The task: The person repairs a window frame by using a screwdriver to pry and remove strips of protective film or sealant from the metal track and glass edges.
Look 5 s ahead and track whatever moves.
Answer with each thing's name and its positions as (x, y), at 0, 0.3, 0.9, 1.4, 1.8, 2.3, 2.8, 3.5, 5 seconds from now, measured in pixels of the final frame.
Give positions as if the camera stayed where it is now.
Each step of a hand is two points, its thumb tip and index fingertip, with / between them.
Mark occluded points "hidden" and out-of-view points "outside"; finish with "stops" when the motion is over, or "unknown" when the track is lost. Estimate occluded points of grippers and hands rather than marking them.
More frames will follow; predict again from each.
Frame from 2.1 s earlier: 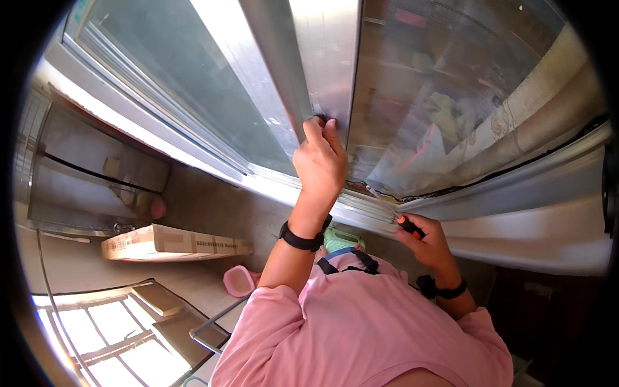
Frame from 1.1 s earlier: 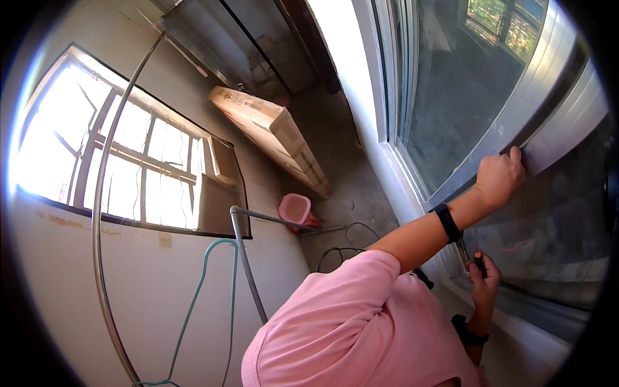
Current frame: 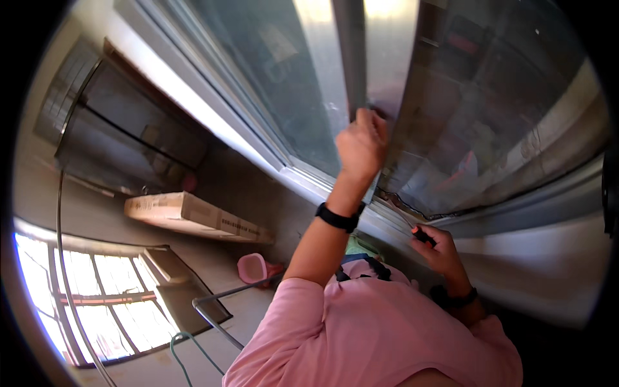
black and orange screwdriver: (415, 229) (419, 231) (418, 232) (415, 230) (415, 233) (417, 233) (414, 234) (416, 236) (391, 190)
left hand: (373, 115)/(370, 123) (367, 116)/(364, 123) (367, 112)/(364, 120) (370, 111)/(367, 116) (360, 111)/(358, 121) (368, 105)/(361, 110) (361, 111)/(358, 121) (371, 114)/(367, 123) (377, 164)/(372, 175)
right hand: (413, 242)/(414, 229) (417, 244)/(418, 233) (415, 245)/(417, 231) (412, 243)/(414, 230) (412, 245)/(413, 234) (413, 245)/(415, 233) (411, 246)/(413, 234) (409, 243)/(413, 239) (374, 188)/(375, 192)

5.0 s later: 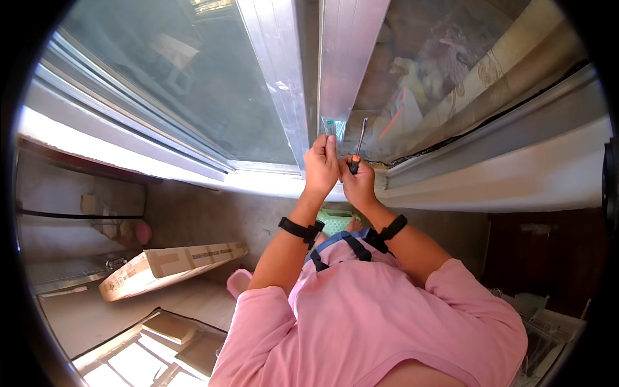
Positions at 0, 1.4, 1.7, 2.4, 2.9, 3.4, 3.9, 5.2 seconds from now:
black and orange screwdriver: (356, 157) (359, 122) (355, 124) (339, 174) (345, 161) (345, 178) (350, 180) (375, 142)
clear protective film strip with teal print: (334, 130) (347, 140) (340, 138) (332, 158) (334, 172) (329, 152) (336, 150) (339, 139)
left hand: (332, 136)/(331, 149) (318, 124)/(329, 132) (317, 125)/(329, 134) (321, 171)/(320, 182) (325, 194)/(324, 197) (332, 166)/(332, 174) (323, 146)/(331, 155) (261, 296)/(263, 299)
right hand: (337, 162)/(339, 165) (339, 128)/(340, 133) (339, 128)/(337, 135) (329, 177)/(331, 182) (328, 169)/(331, 169) (332, 182)/(333, 186) (335, 186)/(337, 188) (352, 144)/(356, 144)

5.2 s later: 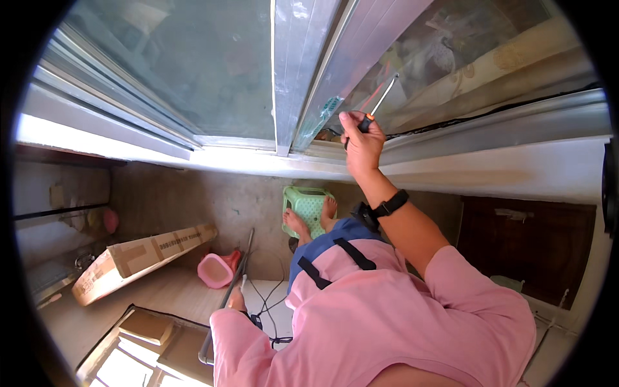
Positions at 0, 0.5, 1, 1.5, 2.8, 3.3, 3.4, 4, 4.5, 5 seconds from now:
black and orange screwdriver: (370, 116) (363, 110) (361, 112) (365, 117) (360, 146) (360, 150) (359, 145) (349, 140) stops
clear protective film strip with teal print: (327, 110) (320, 112) (322, 113) (332, 128) (313, 116) (319, 117) (312, 116) (319, 129) (325, 141) (323, 142)
left hand: (234, 287)/(236, 289) (244, 240)/(242, 241) (297, 166)/(296, 161) (330, 109)/(323, 110) (313, 118)/(313, 123) (315, 108)/(319, 113) (311, 112)/(315, 117) (316, 108)/(319, 112) (311, 108)/(314, 112) (310, 106)/(311, 108)
right hand: (342, 116)/(347, 117) (340, 98)/(341, 101) (335, 107)/(343, 111) (341, 124)/(338, 121) (362, 164)/(353, 153) (358, 167)/(351, 158) (354, 164)/(348, 156) (342, 159)/(339, 151) (338, 157)/(335, 151) (336, 157)/(333, 151)

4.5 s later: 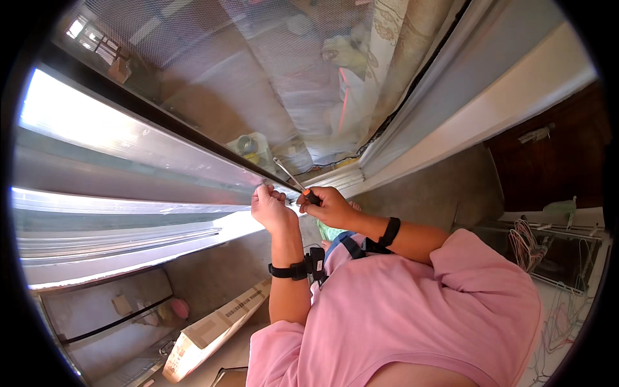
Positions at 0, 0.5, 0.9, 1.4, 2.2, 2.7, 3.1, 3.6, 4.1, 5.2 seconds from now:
black and orange screwdriver: (305, 191) (304, 192) (306, 190) (299, 170) (294, 159) (293, 161) (290, 160) (302, 161) (305, 164) (319, 183)
clear protective film strip with teal print: (289, 200) (289, 201) (289, 200) (275, 186) hidden hidden hidden (281, 192) (281, 193) (287, 189)
left hand: (262, 184)/(266, 186) (260, 184)/(264, 183) (262, 184)/(265, 185) (267, 186)/(270, 187) (266, 176)/(273, 175) (268, 176)/(276, 175) (271, 181)/(280, 184) (268, 180)/(273, 178) (265, 181)/(269, 182) (274, 190)/(284, 191)
right hand: (303, 209)/(300, 204) (302, 209)/(299, 205) (302, 209)/(299, 204) (285, 189)/(286, 188) (273, 175)/(283, 171) (273, 173)/(283, 172) (272, 178)/(282, 178) (286, 180)/(296, 178) (289, 183)/(299, 181) (306, 201)/(308, 202)

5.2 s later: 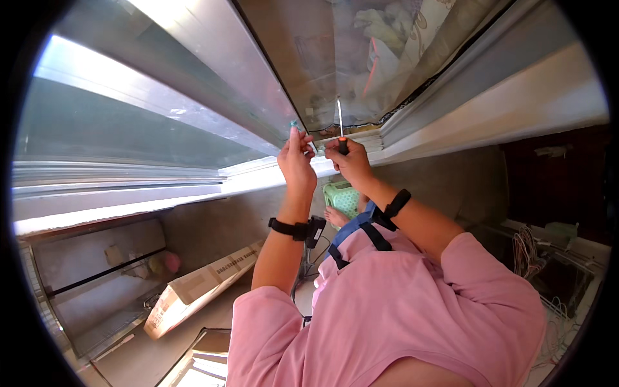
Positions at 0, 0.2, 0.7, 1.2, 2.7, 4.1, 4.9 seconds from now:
black and orange screwdriver: (342, 138) (347, 144) (348, 152) (353, 164) (360, 166) (364, 169) (367, 167)
clear protective film strip with teal print: (308, 138) (319, 154) (328, 169) (340, 172) hidden hidden hidden
left hand: (294, 137)/(305, 141) (287, 124)/(296, 125) (287, 128)/(294, 130) (278, 124)/(286, 126) (288, 125)/(299, 127) (290, 125)/(288, 124) (284, 130)/(289, 130)
right hand: (326, 155)/(328, 157) (331, 160)/(333, 159) (336, 175)/(339, 172) (356, 185)/(348, 178) (356, 184)/(356, 177) (361, 186)/(364, 183) (362, 183)/(366, 182)

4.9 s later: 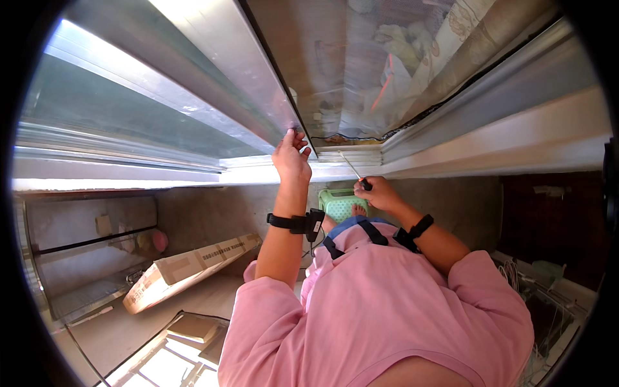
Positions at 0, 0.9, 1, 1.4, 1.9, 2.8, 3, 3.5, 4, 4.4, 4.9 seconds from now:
black and orange screwdriver: (362, 179) (360, 180) (360, 180) (361, 178) (352, 169) (319, 117) (322, 124) (312, 128) (306, 132) (306, 133) (303, 128)
right hand: (355, 193)/(359, 192) (353, 194)/(357, 193) (354, 194)/(357, 192) (354, 191)/(356, 189) (345, 181)/(349, 181) (297, 128)/(306, 128) (302, 132)/(309, 133) (293, 132)/(294, 139) (296, 135)/(297, 142) (297, 135)/(299, 140) (295, 131)/(303, 133)

